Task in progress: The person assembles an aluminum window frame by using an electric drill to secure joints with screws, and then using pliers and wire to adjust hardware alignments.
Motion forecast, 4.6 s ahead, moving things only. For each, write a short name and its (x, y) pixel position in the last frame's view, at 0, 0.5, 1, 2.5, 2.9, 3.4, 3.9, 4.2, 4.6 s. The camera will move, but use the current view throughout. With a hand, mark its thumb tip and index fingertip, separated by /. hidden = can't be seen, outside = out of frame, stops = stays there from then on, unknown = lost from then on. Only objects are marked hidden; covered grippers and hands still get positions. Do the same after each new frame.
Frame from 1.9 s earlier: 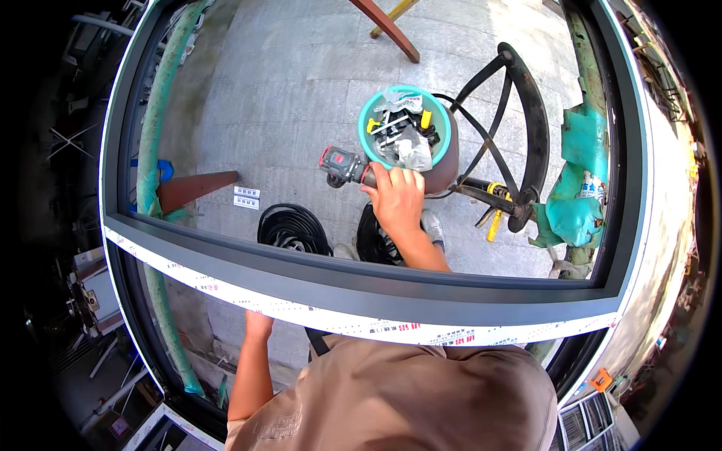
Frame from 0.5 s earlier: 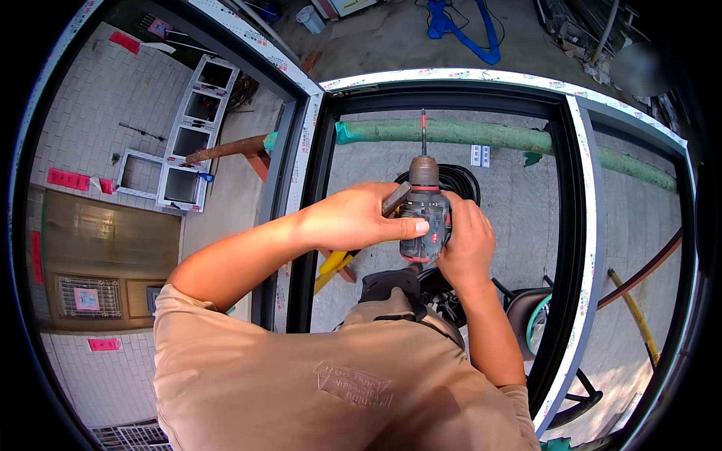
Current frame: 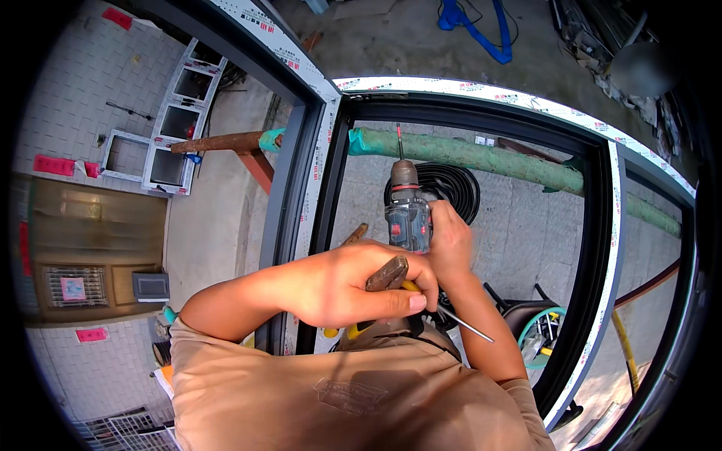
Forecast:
gray and red cordless drill: (407, 214) (374, 194) (375, 191) (362, 191) (362, 190) (362, 196) (415, 238) (443, 254) (479, 267)
yellow-handled pliers and screwdriver: (381, 289) (415, 299) (419, 310) (416, 320) (416, 321) (414, 318) (405, 299) (402, 291) (398, 287)
left hand: (420, 306)/(424, 307) (426, 304)/(434, 291) (415, 312)/(432, 293) (406, 328)/(433, 300) (407, 327)/(431, 301) (410, 324)/(432, 298) (421, 302)/(433, 290) (425, 293)/(436, 281) (422, 288)/(431, 279)
right hand: (420, 230)/(429, 210) (393, 212)/(396, 188) (390, 202)/(395, 179) (382, 204)/(387, 186) (379, 204)/(386, 186) (387, 209)/(387, 183) (420, 251)/(430, 229) (441, 263)/(457, 240) (471, 266)/(492, 246)

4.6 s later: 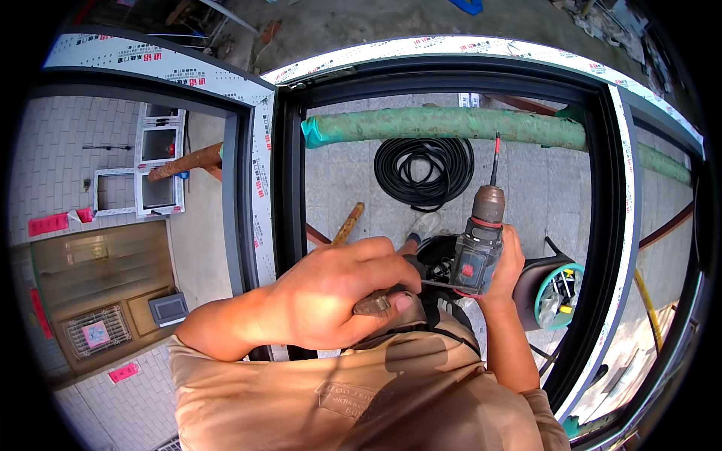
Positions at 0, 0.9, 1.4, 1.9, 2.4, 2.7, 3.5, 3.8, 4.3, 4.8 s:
gray and red cordless drill: (478, 248) (553, 350) (628, 402) outside (348, 433) (339, 432) (342, 425) (341, 424) (341, 424) (385, 438)
yellow-handled pliers and screwdriver: (375, 304) hidden (670, 257) (593, 384) (581, 380) (581, 380) (583, 377) (582, 378) (580, 382) (579, 384)
right hand: (470, 247)/(490, 223) (551, 339)/(589, 323) (624, 394)/(630, 406) outside (373, 434)/(365, 434) (364, 433)/(356, 434) (368, 425)/(359, 426) (368, 424)/(358, 425) (368, 425)/(357, 426) (413, 434)/(403, 439)

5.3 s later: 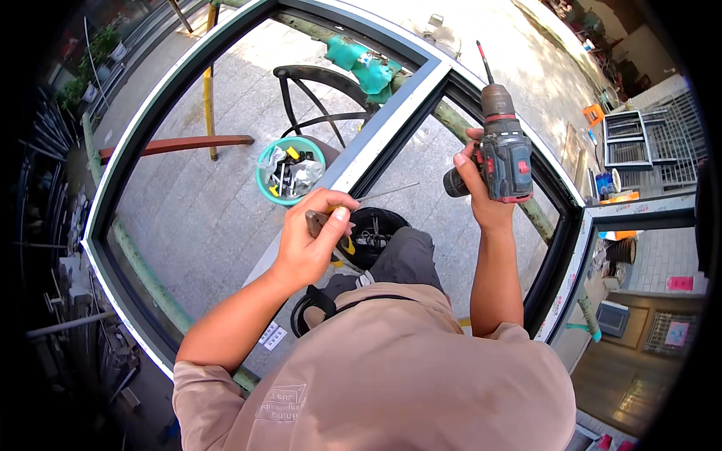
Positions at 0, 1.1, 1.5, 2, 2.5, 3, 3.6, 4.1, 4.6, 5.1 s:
gray and red cordless drill: (503, 156) (183, 244) (197, 387) (213, 394) (206, 408) (121, 323) (314, 234) (350, 281) (303, 208) (290, 181)
yellow-handled pliers and screwdriver: (329, 235) (301, 351) outside outside outside outside outside outside outside outside
left hand: (346, 211)/(352, 209) (294, 332)/(302, 313) outside/(272, 448) outside outside outside outside outside outside outside
right hand: (459, 158)/(472, 135) (218, 259)/(181, 259) (227, 399)/(197, 396) (250, 401)/(235, 398) (245, 415)/(232, 413) (172, 376)/(153, 356) (384, 258)/(327, 254) (392, 273)/(372, 266) (324, 211)/(316, 194) (308, 185)/(305, 176)

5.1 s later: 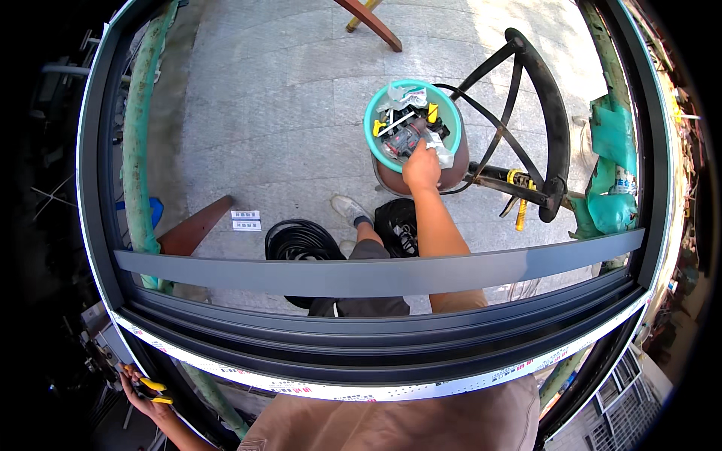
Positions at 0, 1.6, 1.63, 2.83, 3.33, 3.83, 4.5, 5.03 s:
gray and red cordless drill: (404, 138) (389, 152) stops
yellow-handled pliers and screwdriver: (147, 389) (158, 375) (159, 377) (156, 383) stops
long gray aluminum trim strip: (384, 277) (366, 234) (358, 233) (284, 246) (287, 256) (281, 265) (271, 270) (262, 277)
right hand: (415, 159)/(422, 147) (355, 297)/(356, 249) (354, 298)/(353, 249) (378, 326)/(365, 295) (387, 316)/(384, 300) (377, 334)/(381, 310) (373, 336)/(386, 323) (368, 351)/(382, 333)

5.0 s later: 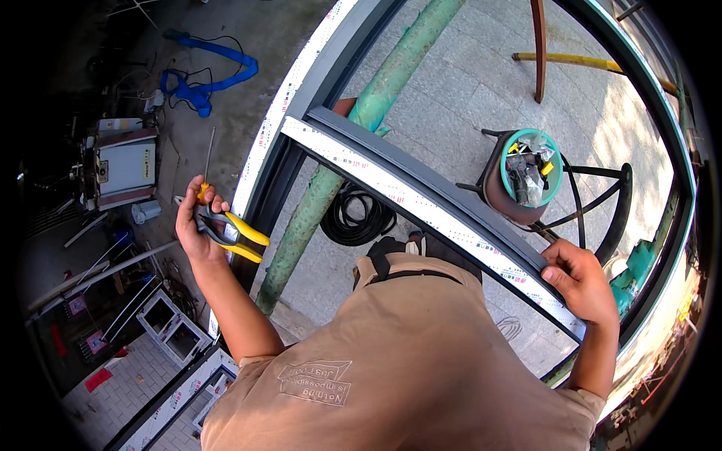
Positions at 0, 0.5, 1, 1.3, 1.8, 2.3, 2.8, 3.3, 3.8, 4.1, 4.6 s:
yellow-handled pliers and screwdriver: (219, 227) (219, 226) (221, 225) (226, 224) (221, 236) (242, 318) (252, 318) (245, 315) (259, 311) (248, 310) (204, 267)
long gray aluminum trim strip: (453, 195) (454, 195) (460, 199) (468, 194) (361, 282) stops
hinged aluminum window sash: (192, 426) (192, 426) (192, 426) (192, 426) (192, 426) (192, 426) (192, 426) (192, 426) (192, 426) (192, 426) outside
left hand: (188, 192)/(201, 177) (189, 192)/(202, 176) (190, 192)/(203, 175) (194, 190)/(207, 174) (188, 226)/(196, 207) (224, 325)/(221, 303) (231, 329)/(227, 305) (250, 332)/(234, 316) (276, 327)/(264, 318) (240, 426)/(216, 412) unknown
right hand: (542, 274)/(548, 269) (537, 276)/(549, 270) (534, 285)/(551, 261) (534, 270)/(551, 246) (261, 234)/(226, 192) (254, 330)/(228, 298) (279, 314)/(231, 297) (268, 313)/(240, 304) (280, 326)/(266, 311) (269, 328)/(254, 313) (212, 291)/(215, 275)

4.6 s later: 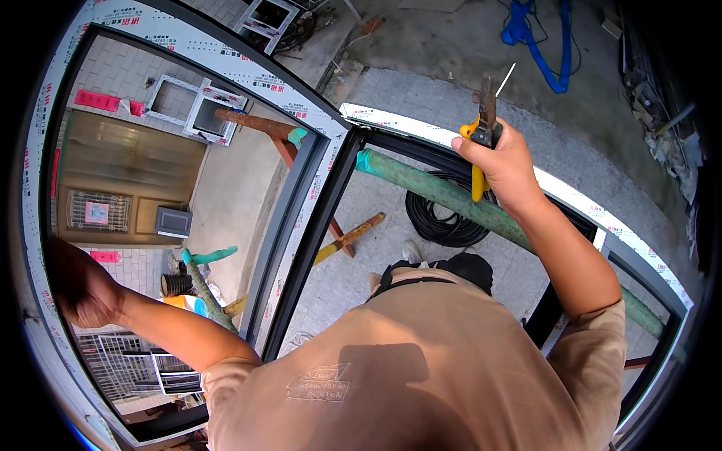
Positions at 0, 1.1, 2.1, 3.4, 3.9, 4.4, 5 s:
gray and red cordless drill: (510, 369) (510, 369) (510, 369) (510, 369) (510, 374) (509, 365) (497, 403)
yellow-handled pliers and screwdriver: (483, 133) (481, 131) (474, 133) (441, 174) (471, 102) (468, 88) (470, 112)
left hand: (58, 297)/(30, 268) (37, 306)/(33, 282) (325, 192)/(330, 167) (467, 129)/(466, 145) (500, 66)/(498, 82) (502, 62)/(499, 73) (499, 79)/(492, 89)
right hand: (455, 142)/(468, 142) (455, 141)/(469, 140) (448, 145)/(462, 141) (441, 261)/(466, 245) (484, 357)/(487, 366) (493, 358)/(495, 366) (487, 394)/(494, 387)

